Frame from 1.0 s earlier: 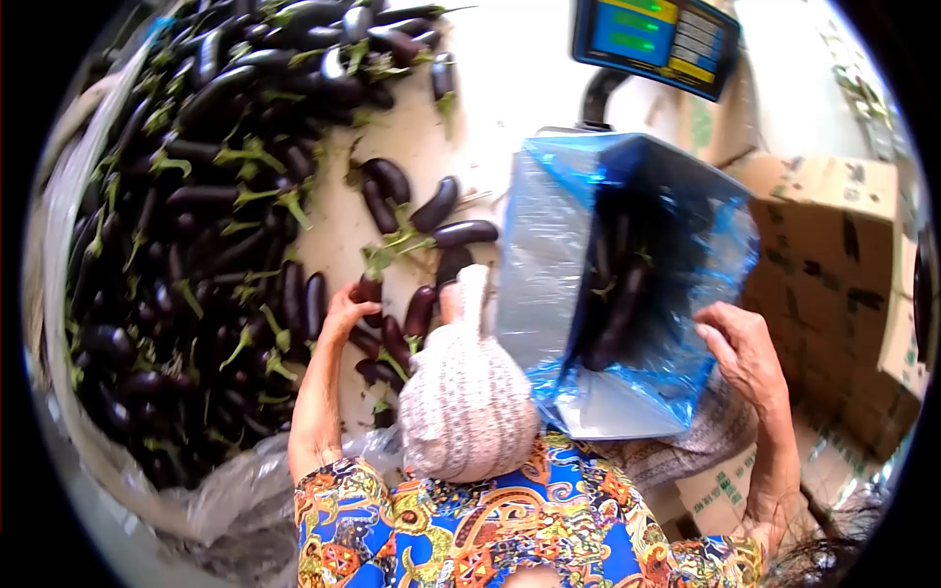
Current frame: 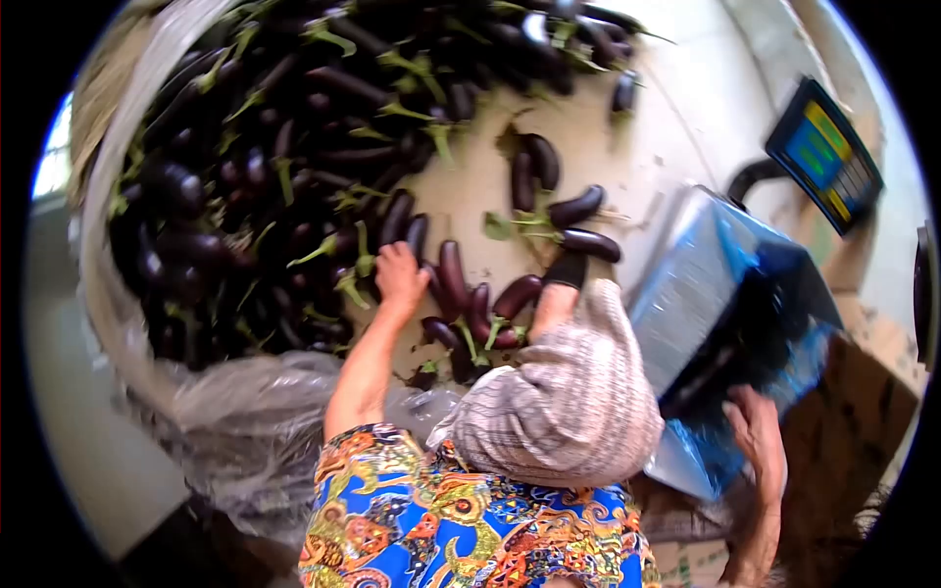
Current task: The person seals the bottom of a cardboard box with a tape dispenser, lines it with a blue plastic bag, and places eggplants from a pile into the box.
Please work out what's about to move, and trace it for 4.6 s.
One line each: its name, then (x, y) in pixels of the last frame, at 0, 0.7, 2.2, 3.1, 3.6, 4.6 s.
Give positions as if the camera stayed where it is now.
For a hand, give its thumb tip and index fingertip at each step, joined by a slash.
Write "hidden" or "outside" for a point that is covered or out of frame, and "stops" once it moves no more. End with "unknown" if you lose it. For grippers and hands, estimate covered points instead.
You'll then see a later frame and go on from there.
long dark purple eggplant: (416, 237) (767, 330) (744, 352) (752, 354) (750, 352) (743, 352)
long dark purple eggplant: (396, 218) hidden hidden (441, 236) (753, 339) (735, 337)
left hand: (421, 272)/(399, 248) (798, 357)/(783, 270) (587, 215)/(589, 193) (443, 244)/(451, 242) (738, 360)/(796, 343) (695, 265)/(709, 250)
right hand: (730, 408)/(735, 399) (778, 382)/(808, 349) (712, 401)/(717, 381) (748, 364)/(770, 329) (752, 368)/(769, 344) (732, 369)/(734, 339)

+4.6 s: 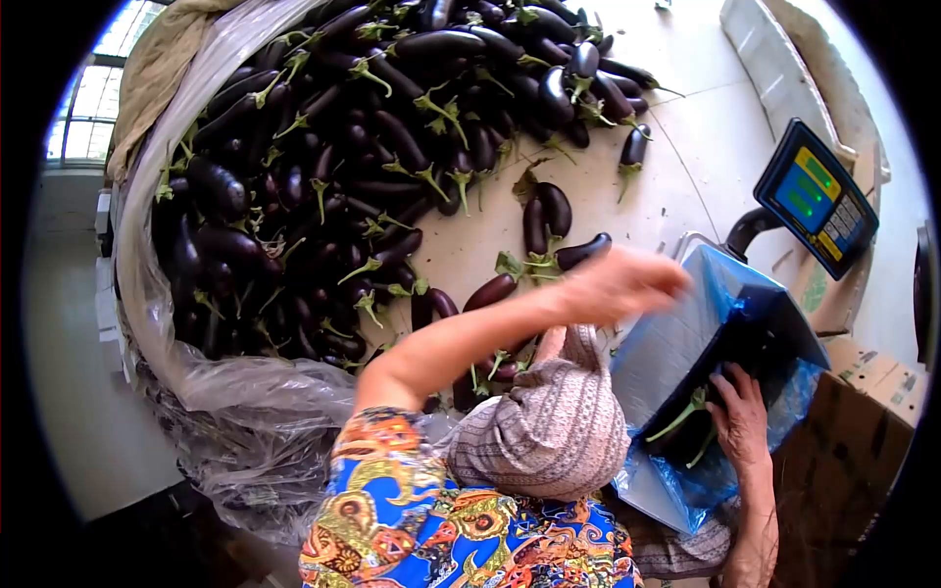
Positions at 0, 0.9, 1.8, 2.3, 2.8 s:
long dark purple eggplant: (718, 375) (731, 383) (731, 386) (756, 377) (756, 377)
long dark purple eggplant: hidden (581, 233) (723, 374) (744, 349) (744, 349)
left hand: (670, 301)/(685, 288) (553, 247)/(549, 198) (696, 387)/(719, 374) (719, 469)/(745, 441) (690, 449)/(731, 443)
right hand: (716, 407)/(718, 377) (717, 410)/(727, 377) (714, 418)/(730, 382) (787, 432)/(809, 410) (794, 433)/(815, 411)

